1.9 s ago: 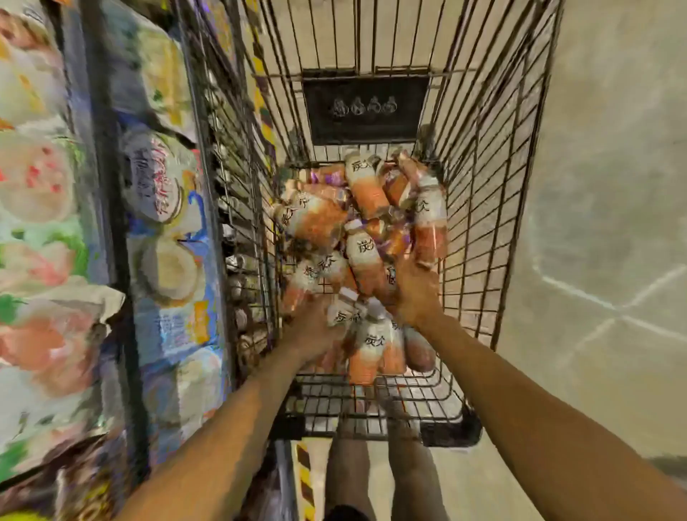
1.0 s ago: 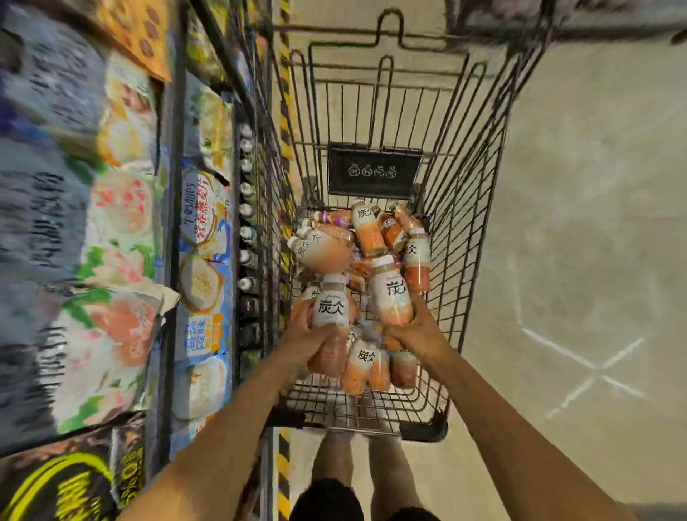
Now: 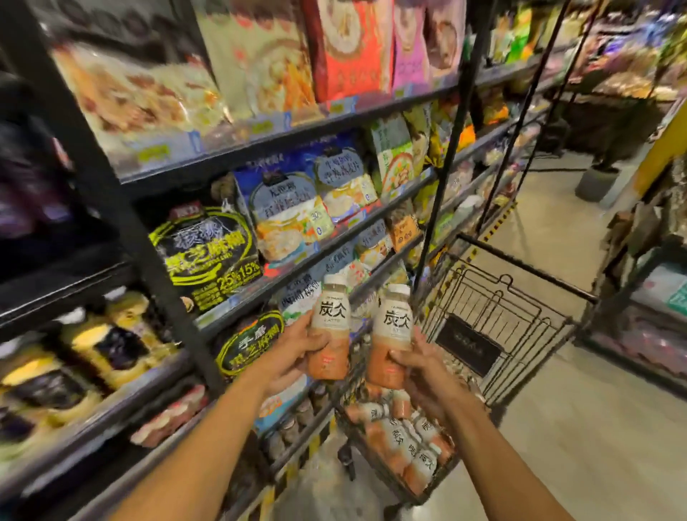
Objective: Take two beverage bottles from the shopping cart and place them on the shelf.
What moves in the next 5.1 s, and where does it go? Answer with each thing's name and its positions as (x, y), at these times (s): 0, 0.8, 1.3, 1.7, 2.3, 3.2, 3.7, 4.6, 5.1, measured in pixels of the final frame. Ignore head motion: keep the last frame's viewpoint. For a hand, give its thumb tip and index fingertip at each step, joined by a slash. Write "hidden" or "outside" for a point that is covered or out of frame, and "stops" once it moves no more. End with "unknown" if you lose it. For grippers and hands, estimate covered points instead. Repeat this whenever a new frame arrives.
white and orange drink bottle: (331, 328) outside outside outside outside outside stops
white and orange drink bottle: (391, 336) outside outside outside outside outside stops
left hand: (338, 341)/(331, 316) outside outside outside outside outside (338, 429)/(348, 363) (414, 380)/(420, 364) (398, 426)/(401, 416)
right hand: (385, 360)/(388, 327) outside outside outside outside (8, 504)/(108, 397) (421, 483)/(474, 435) (444, 411)/(471, 402) (410, 452)/(423, 453)

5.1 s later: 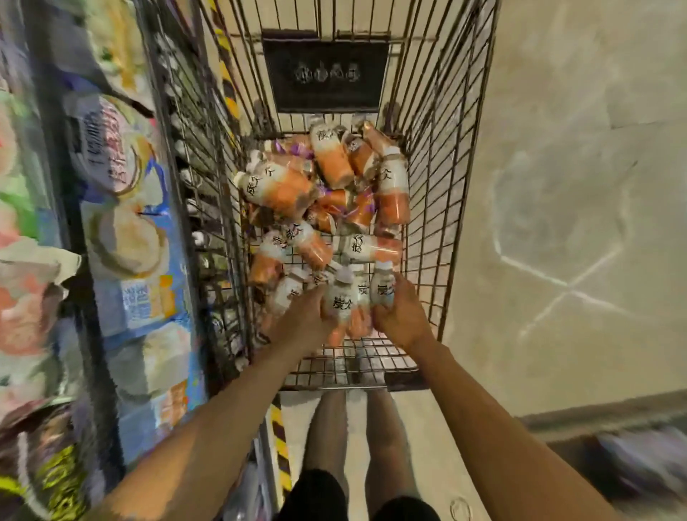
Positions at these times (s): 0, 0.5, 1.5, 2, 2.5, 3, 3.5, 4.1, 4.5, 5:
white and orange drink bottle: (339, 306) (338, 306) (262, 329) outside hidden hidden hidden hidden hidden hidden
white and orange drink bottle: (383, 294) (377, 294) (398, 319) outside hidden hidden hidden hidden hidden hidden
left hand: (340, 314)/(331, 289) (351, 316)/(333, 287) (272, 313)/(258, 258) outside unknown
right hand: (371, 309)/(379, 286) (368, 303)/(387, 283) (392, 325)/(387, 245) outside unknown

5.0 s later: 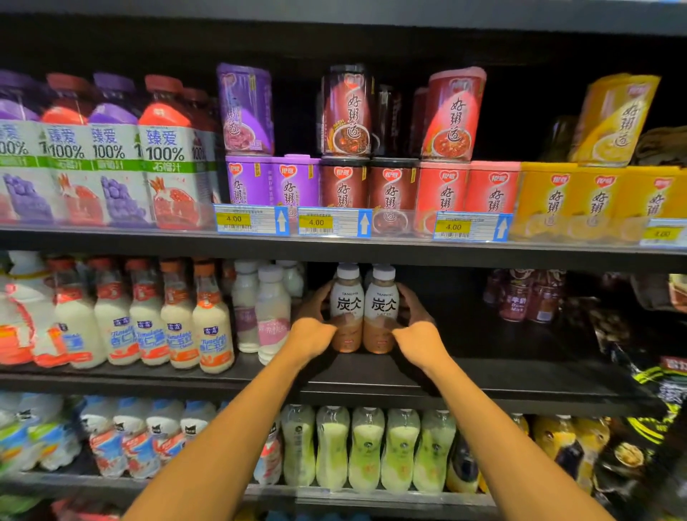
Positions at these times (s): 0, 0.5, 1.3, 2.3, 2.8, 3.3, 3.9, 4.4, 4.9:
white and orange drink bottle: (346, 308) (348, 291) stops
white and orange drink bottle: (380, 309) (383, 294) stops
left hand: (343, 321)/(337, 287) (389, 377)/(372, 325) outside outside outside outside outside outside outside
right hand: (389, 330)/(393, 289) (440, 382)/(470, 338) unknown

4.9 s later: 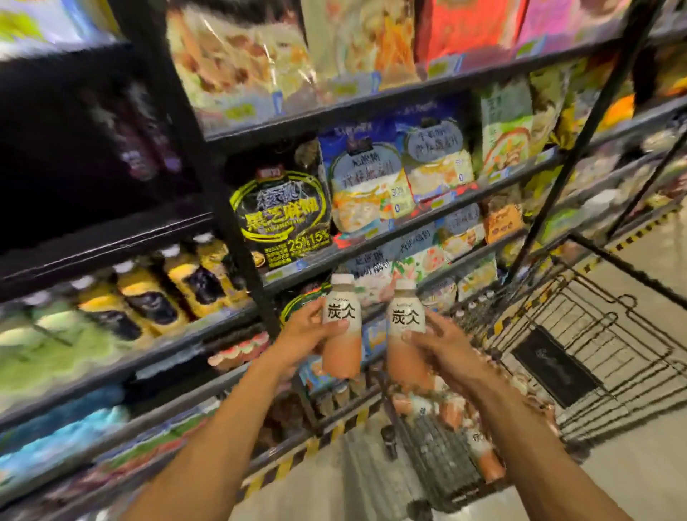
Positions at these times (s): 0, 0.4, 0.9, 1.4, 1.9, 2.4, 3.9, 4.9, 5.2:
white and orange drink bottle: (341, 325) (131, 357) outside outside outside outside outside stops
white and orange drink bottle: (406, 331) (226, 337) outside outside outside outside outside stops
left hand: (347, 329)/(343, 307) (141, 354)/(138, 326) outside outside outside outside outside (418, 422)/(434, 374) (464, 396)/(476, 362)
right hand: (401, 339)/(406, 315) (216, 351)/(229, 323) outside outside outside outside outside (469, 489)/(539, 472) (496, 445)/(549, 431)

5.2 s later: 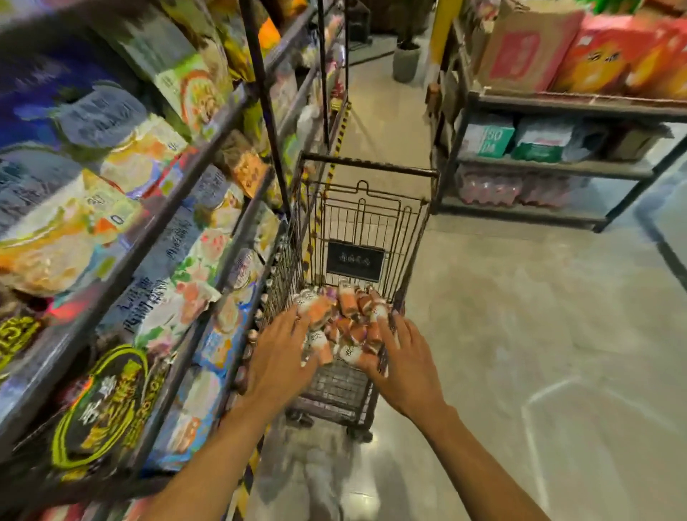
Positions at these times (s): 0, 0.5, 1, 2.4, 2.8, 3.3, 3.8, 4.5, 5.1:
white and orange drink bottle: (321, 347) (321, 347) (321, 347) (286, 290) (268, 299) (88, 481) hidden hidden hidden
white and orange drink bottle: (353, 353) (353, 353) (353, 353) (331, 288) (323, 277) (186, 373) hidden hidden hidden
left hand: (318, 350)/(307, 313) (317, 313)/(313, 286) (323, 338)/(316, 321) (295, 283)/(293, 297) (269, 296)/(274, 294) (78, 463)/(80, 447) unknown
right hand: (362, 362)/(382, 318) (349, 320)/(364, 291) (341, 346)/(353, 325) (329, 283)/(326, 288) (314, 269)/(315, 275) (174, 377)/(170, 375) unknown

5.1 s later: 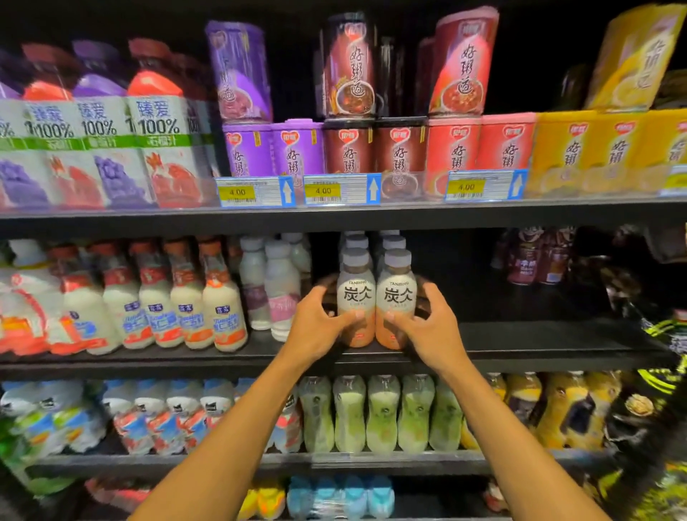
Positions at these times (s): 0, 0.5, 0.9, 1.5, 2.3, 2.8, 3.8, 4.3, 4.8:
white and orange drink bottle: (395, 300) (395, 303) (396, 301) (394, 289) (396, 285) hidden hidden hidden hidden
left hand: (362, 312)/(341, 293) (360, 338)/(344, 285) (360, 340)/(348, 285) (361, 331)/(349, 285) (417, 375)/(410, 326) outside outside outside outside
right hand: (387, 315)/(404, 284) (390, 340)/(409, 283) (390, 347)/(393, 291) (395, 337)/(396, 287) (472, 373)/(502, 321) outside outside outside outside

